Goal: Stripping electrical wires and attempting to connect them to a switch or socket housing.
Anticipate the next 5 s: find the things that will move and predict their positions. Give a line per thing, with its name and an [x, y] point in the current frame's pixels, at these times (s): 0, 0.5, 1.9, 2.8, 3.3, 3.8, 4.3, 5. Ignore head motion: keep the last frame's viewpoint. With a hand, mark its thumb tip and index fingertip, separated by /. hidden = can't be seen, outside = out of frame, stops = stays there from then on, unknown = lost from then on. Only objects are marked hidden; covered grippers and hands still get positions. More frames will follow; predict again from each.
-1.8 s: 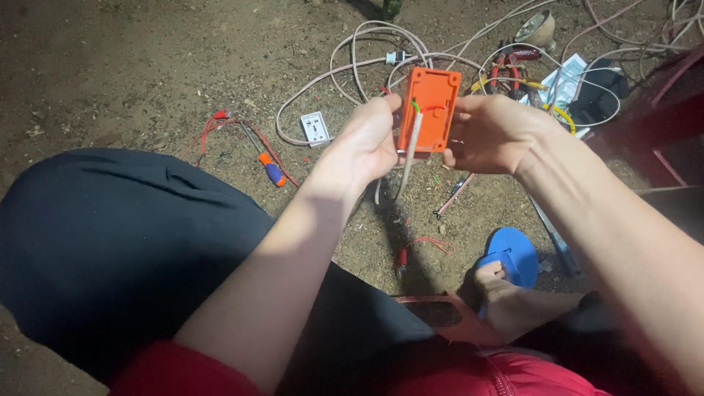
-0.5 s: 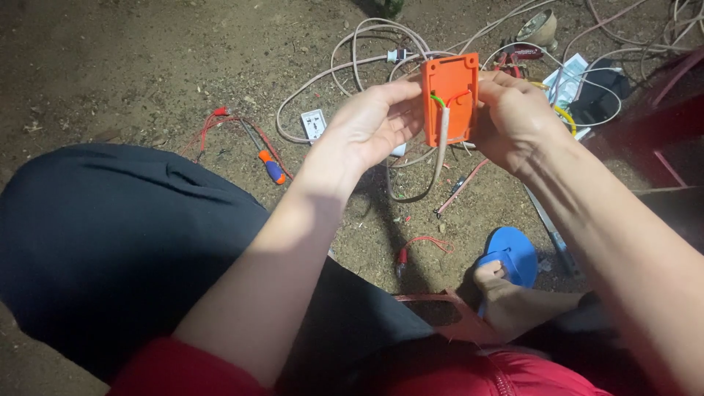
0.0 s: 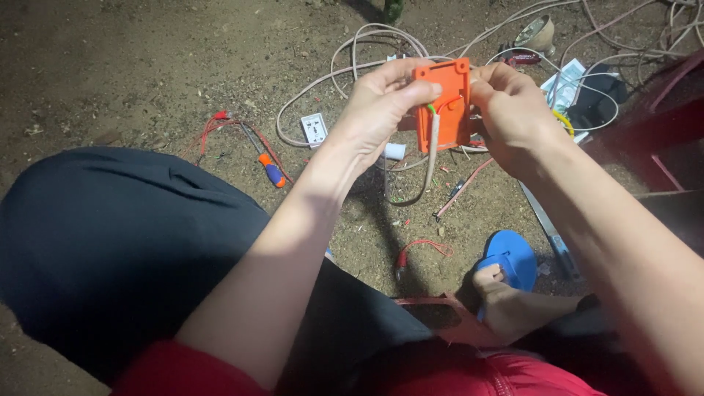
orange socket housing with attached cable: [443, 106] [446, 100] [439, 115] [440, 98] [443, 92] [456, 85] [451, 80] [443, 84]
left hand: [437, 93]/[436, 66] [432, 87]/[431, 69] [413, 44]/[429, 69] [460, 123]/[447, 72] [461, 117]/[451, 57] [476, 108]/[427, 93] [458, 110]/[430, 92] [471, 115]/[407, 62]
right hand: [470, 84]/[470, 87] [470, 66]/[471, 74] [464, 99]/[466, 97] [463, 97]/[459, 91] [458, 98]/[430, 82] [478, 94]/[473, 75] [475, 94]/[478, 81] [465, 85]/[450, 71]

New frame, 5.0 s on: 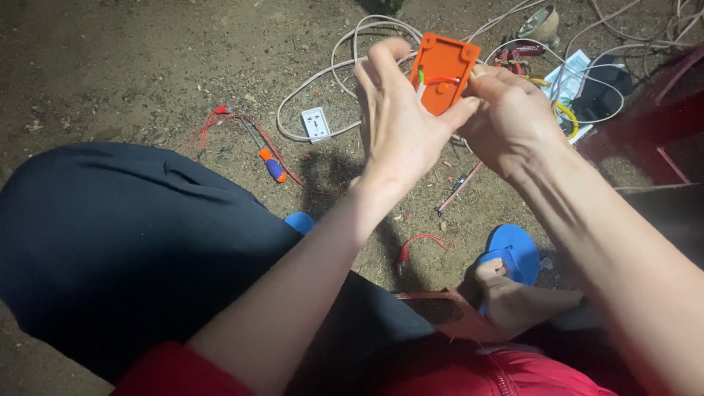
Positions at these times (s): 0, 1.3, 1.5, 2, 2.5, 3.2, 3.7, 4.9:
orange socket housing with attached cable: [442, 77] [449, 78] [465, 71] [454, 95] [463, 95] [444, 95] [446, 100] [422, 70]
left hand: [471, 109]/[406, 55] [464, 104]/[428, 56] [457, 75]/[431, 76] [437, 89]/[440, 100] [460, 102]/[448, 110] [464, 115]/[415, 36] [454, 129]/[450, 61] [427, 80]/[417, 75]
right hand: [465, 77]/[450, 63] [460, 90]/[461, 73] [471, 81]/[458, 61] [491, 78]/[489, 85] [504, 74]/[499, 81] [483, 88]/[484, 92] [465, 112]/[468, 99] [458, 82]/[470, 84]

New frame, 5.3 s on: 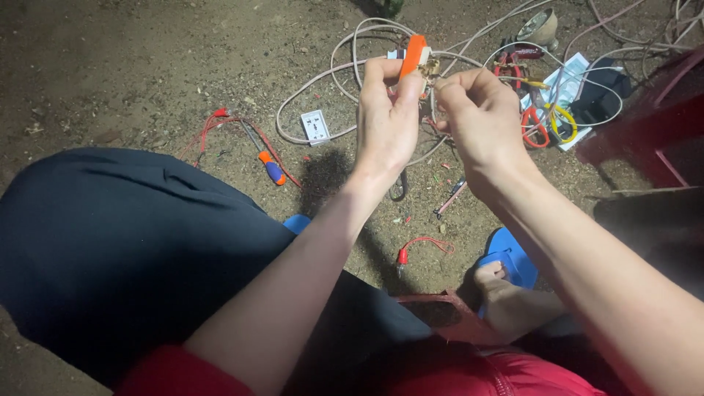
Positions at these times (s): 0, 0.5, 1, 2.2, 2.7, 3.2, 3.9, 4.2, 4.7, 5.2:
orange socket housing with attached cable: [412, 62] [412, 67] [414, 67] [420, 76] [422, 81] [416, 90] [419, 90] [421, 92] [420, 83] [419, 73]
left hand: [414, 74]/[410, 72] [418, 79]/[412, 78] [421, 78]/[416, 76] [431, 84]/[416, 81] [428, 90]/[417, 84] [421, 99]/[411, 95] [424, 98]/[415, 93] [426, 103]/[415, 94] [422, 97]/[413, 93] [419, 88]/[412, 80]
right hand: [441, 86]/[443, 89] [445, 85]/[448, 87] [436, 79]/[433, 49] [440, 84]/[447, 76] [439, 89]/[447, 77] [432, 107]/[432, 109] [432, 92]/[432, 93] [436, 107]/[428, 111] [432, 99]/[430, 108] [433, 91]/[435, 94]

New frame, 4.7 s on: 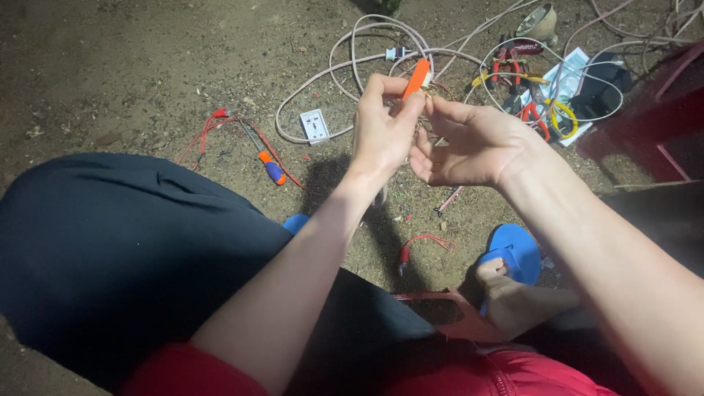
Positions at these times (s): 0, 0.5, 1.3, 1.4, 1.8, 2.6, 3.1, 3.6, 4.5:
orange socket housing with attached cable: [417, 81] [416, 72] [424, 79] [423, 78] [422, 78] [419, 67] [418, 72] [421, 79] [428, 84]
left hand: [419, 96]/[410, 92] [416, 87]/[409, 79] [427, 95]/[420, 87] [429, 91]/[420, 84] [429, 89]/[419, 77] [420, 80]/[413, 70] [420, 78]/[412, 71] [423, 77]/[415, 75] [433, 79]/[424, 75]
right hand: [429, 97]/[427, 107] [430, 90]/[432, 93] [439, 88]/[447, 81] [439, 88]/[453, 82] [437, 85]/[435, 98] [430, 105]/[436, 103] [435, 81]/[435, 97] [443, 79]/[446, 88] [458, 88]/[463, 80]

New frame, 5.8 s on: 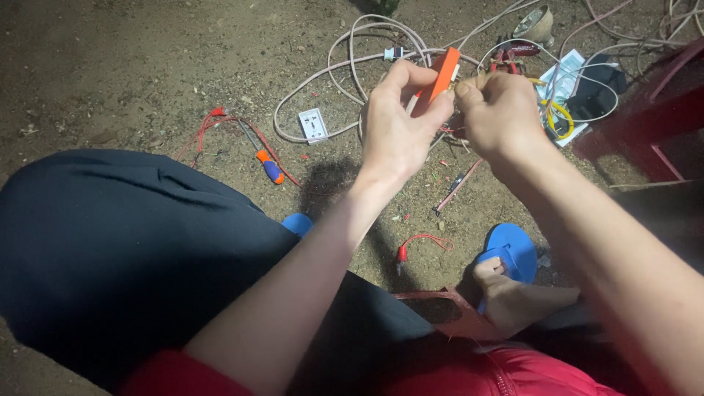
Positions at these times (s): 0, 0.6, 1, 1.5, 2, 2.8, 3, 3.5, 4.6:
orange socket housing with attached cable: [441, 80] [435, 87] [431, 84] [429, 90] [413, 74] [432, 77] [434, 78] [437, 85] [445, 90]
left hand: [449, 95]/[440, 86] [448, 100]/[434, 95] [440, 98]/[426, 88] [441, 82]/[429, 80] [410, 62]/[402, 64] [430, 67]/[426, 65] [426, 71]/[428, 60] [418, 77]/[420, 64] [439, 79]/[431, 76]
right hand: [462, 84]/[458, 102] [457, 90]/[457, 98] [451, 96]/[449, 100] [454, 96]/[454, 84] [465, 77]/[472, 52] [440, 86]/[425, 91] [434, 83]/[428, 81] [431, 87]/[438, 94] [438, 99]/[454, 106]

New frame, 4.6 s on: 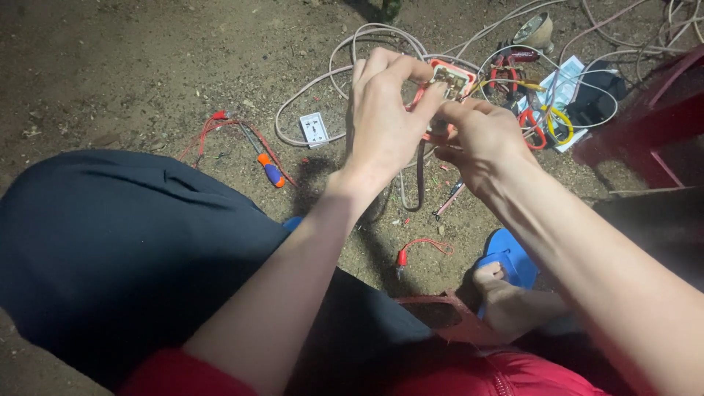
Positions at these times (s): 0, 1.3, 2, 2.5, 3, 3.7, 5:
orange socket housing with attached cable: [444, 95] [441, 103] [438, 101] [442, 108] [441, 116] [433, 127] [436, 116]
left hand: [439, 84]/[431, 81] [415, 87]/[418, 89] [413, 93]/[409, 92] [416, 105]/[414, 109] [429, 104]/[430, 110] [418, 111]/[419, 115] [413, 99]/[412, 101]
right hand: [438, 103]/[453, 110] [436, 106]/[440, 104] [430, 101]/[446, 101] [438, 113]/[452, 108] [425, 118]/[442, 124] [417, 128]/[431, 134] [432, 118]/[435, 123]

